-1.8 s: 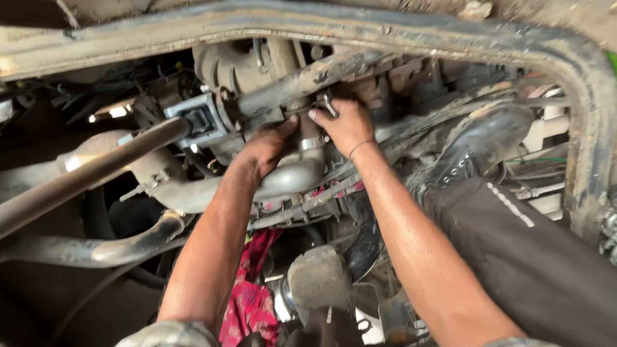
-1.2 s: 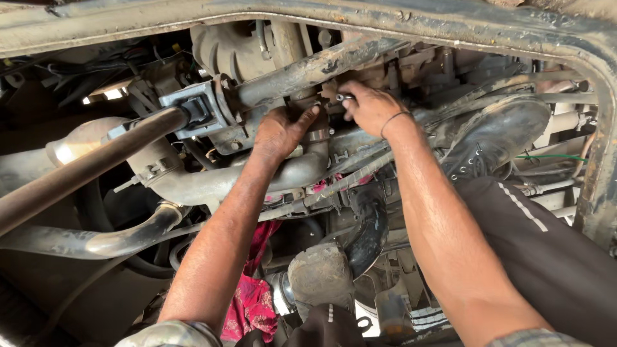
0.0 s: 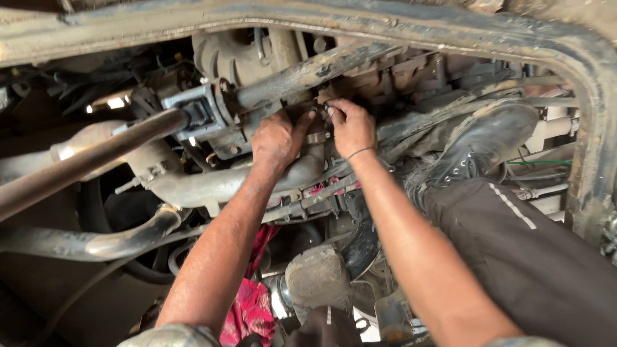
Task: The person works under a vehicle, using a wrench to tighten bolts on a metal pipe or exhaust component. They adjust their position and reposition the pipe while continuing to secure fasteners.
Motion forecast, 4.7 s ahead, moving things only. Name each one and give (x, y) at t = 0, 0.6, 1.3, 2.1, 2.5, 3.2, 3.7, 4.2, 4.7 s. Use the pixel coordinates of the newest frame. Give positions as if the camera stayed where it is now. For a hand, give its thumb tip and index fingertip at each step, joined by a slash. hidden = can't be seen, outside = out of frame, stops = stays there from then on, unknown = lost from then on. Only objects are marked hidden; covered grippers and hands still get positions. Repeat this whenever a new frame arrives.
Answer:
silver ring wrench: (331, 111) (378, 88) (378, 90) (382, 113) (383, 76) (369, 136) (342, 108) (329, 100) (332, 98)
left hand: (312, 115)/(289, 123) (313, 114)/(288, 124) (313, 115)/(291, 125) (316, 112)/(289, 123) (318, 111)/(293, 124) (316, 110)/(299, 118) (303, 108)/(304, 114) (300, 102)/(305, 106) (301, 106)/(301, 101)
right hand: (326, 106)/(327, 99) (332, 105)/(328, 105) (330, 102)/(326, 102) (337, 102)/(333, 101) (333, 99)/(329, 99) (338, 99)/(339, 94) (321, 112)/(335, 106) (317, 99)/(330, 97) (313, 107)/(331, 96)

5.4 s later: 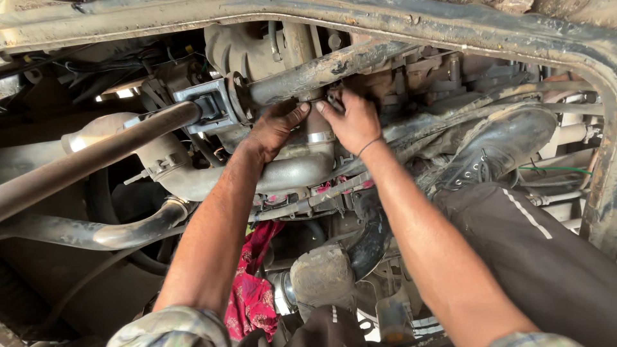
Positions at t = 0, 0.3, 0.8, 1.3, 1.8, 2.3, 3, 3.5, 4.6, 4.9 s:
silver ring wrench: (336, 103) (337, 107) (332, 94) (328, 102) (398, 126) (322, 208) (322, 202) (342, 133) (353, 140) (348, 140)
left hand: (308, 105)/(303, 101) (309, 110)/(298, 103) (299, 106)/(305, 107) (295, 105)/(303, 105) (304, 194)/(296, 157) (303, 198)/(294, 152) (302, 189)/(284, 154) (306, 109)/(296, 115) (307, 104)/(301, 112) (307, 105)/(301, 112)
right hand: (319, 102)/(330, 91) (316, 103)/(335, 95) (303, 106)/(334, 96) (300, 110)/(336, 88) (376, 108)/(361, 112) (302, 152)/(314, 160) (303, 143)/(297, 168) (338, 117)/(332, 111) (336, 108)/(332, 100) (334, 112)/(330, 97)

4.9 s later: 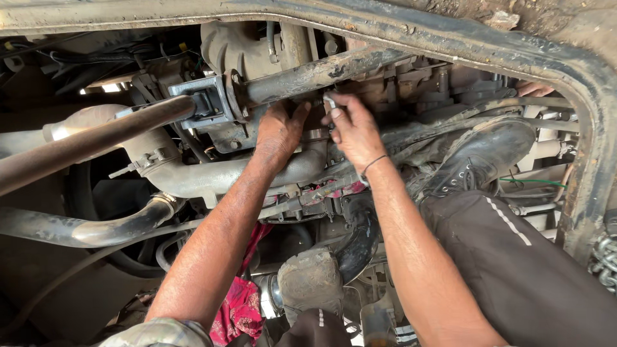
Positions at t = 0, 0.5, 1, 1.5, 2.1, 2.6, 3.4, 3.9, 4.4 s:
silver ring wrench: (345, 140) (342, 142) (368, 122) (345, 139) (349, 136) (363, 124) (349, 138) (356, 139) (347, 143)
left hand: (307, 103)/(300, 110) (307, 102)/(299, 110) (310, 99)/(297, 93) (310, 99)/(301, 106) (310, 101)/(300, 105) (313, 99)/(303, 108) (313, 100)/(305, 105) (312, 99)/(301, 103) (313, 99)/(306, 100)
right hand: (333, 111)/(329, 97) (330, 118)/(325, 106) (348, 99)/(349, 110) (334, 125)/(331, 99) (341, 118)/(337, 98) (345, 97)/(349, 103) (338, 116)/(333, 95) (344, 116)/(340, 99) (333, 115)/(329, 96)

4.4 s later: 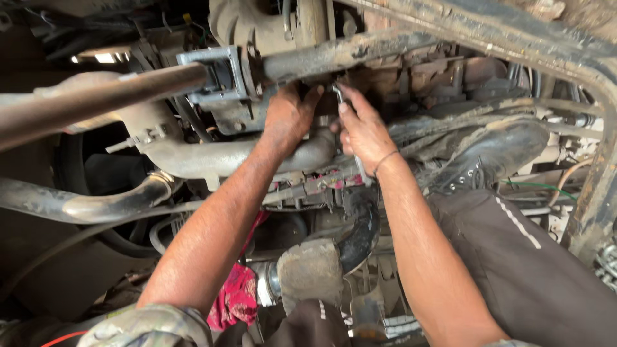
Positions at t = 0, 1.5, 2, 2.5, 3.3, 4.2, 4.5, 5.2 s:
silver ring wrench: (351, 135) (354, 136) (354, 135) (361, 132) (363, 130) (357, 133) (371, 108) (342, 134)
left hand: (319, 87)/(310, 88) (319, 85)/(304, 94) (319, 84)/(308, 92) (320, 84)/(305, 91) (320, 83)/(306, 90) (321, 84)/(305, 93) (325, 82)/(312, 73) (321, 91)/(332, 73)
right hand: (339, 105)/(335, 86) (346, 110)/(343, 93) (342, 107)/(335, 87) (355, 105)/(352, 90) (355, 107)/(353, 87) (354, 107)/(333, 102) (376, 73)/(362, 73) (344, 117)/(336, 110)

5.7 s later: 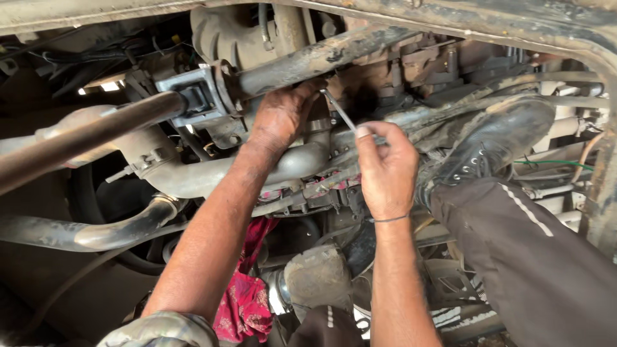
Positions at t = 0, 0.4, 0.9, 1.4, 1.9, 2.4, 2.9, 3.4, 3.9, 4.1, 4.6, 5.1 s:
silver ring wrench: (353, 126) (361, 91) (360, 131) (349, 137) (349, 135) (358, 85) (357, 129) (346, 136) (361, 77) (375, 125) (354, 142) (353, 78)
left hand: (315, 95)/(322, 82) (324, 98)/(329, 79) (328, 92)/(330, 81) (316, 105)/(320, 90) (320, 104)/(323, 87) (325, 95)/(322, 71) (312, 101)/(308, 79) (318, 101)/(321, 64) (334, 73)/(327, 41) (288, 82)/(315, 72) (315, 102)/(313, 89) (318, 92)/(325, 78)
right hand: (360, 129)/(364, 122) (361, 60)/(363, 68) (374, 145)/(365, 142) (367, 159)/(357, 158) (369, 154)/(363, 150) (372, 60)/(362, 62) (389, 160)/(379, 157) (372, 158)/(369, 152) (387, 76)/(371, 81) (409, 138)/(392, 140) (377, 168)/(371, 174) (370, 31)/(360, 48)

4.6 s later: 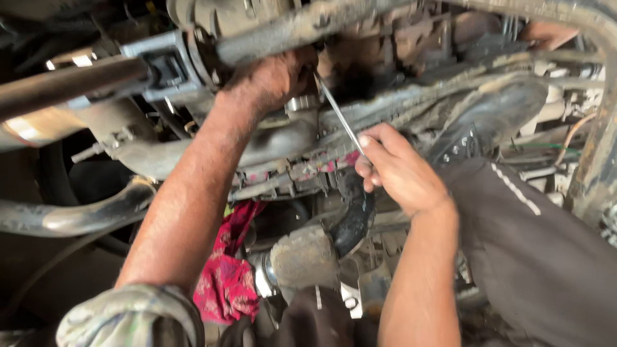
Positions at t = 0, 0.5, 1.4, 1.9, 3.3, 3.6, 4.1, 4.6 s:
silver ring wrench: (343, 120) (342, 45) (338, 126) (348, 50) (361, 62) (341, 119) (342, 120) (342, 47)
left hand: (303, 77)/(300, 63) (306, 65)/(313, 51) (310, 80)/(311, 59) (311, 64)/(315, 46) (297, 57)/(313, 38) (283, 60)/(312, 49) (307, 75)/(306, 61) (309, 70)/(314, 57)
right hand: (367, 146)/(360, 153) outside/(349, 11) (359, 150)/(352, 155) (374, 13)/(371, 30) (389, 64)/(382, 68) (365, 155)/(360, 163) (370, 159)/(364, 154) (362, 8)/(363, 23)

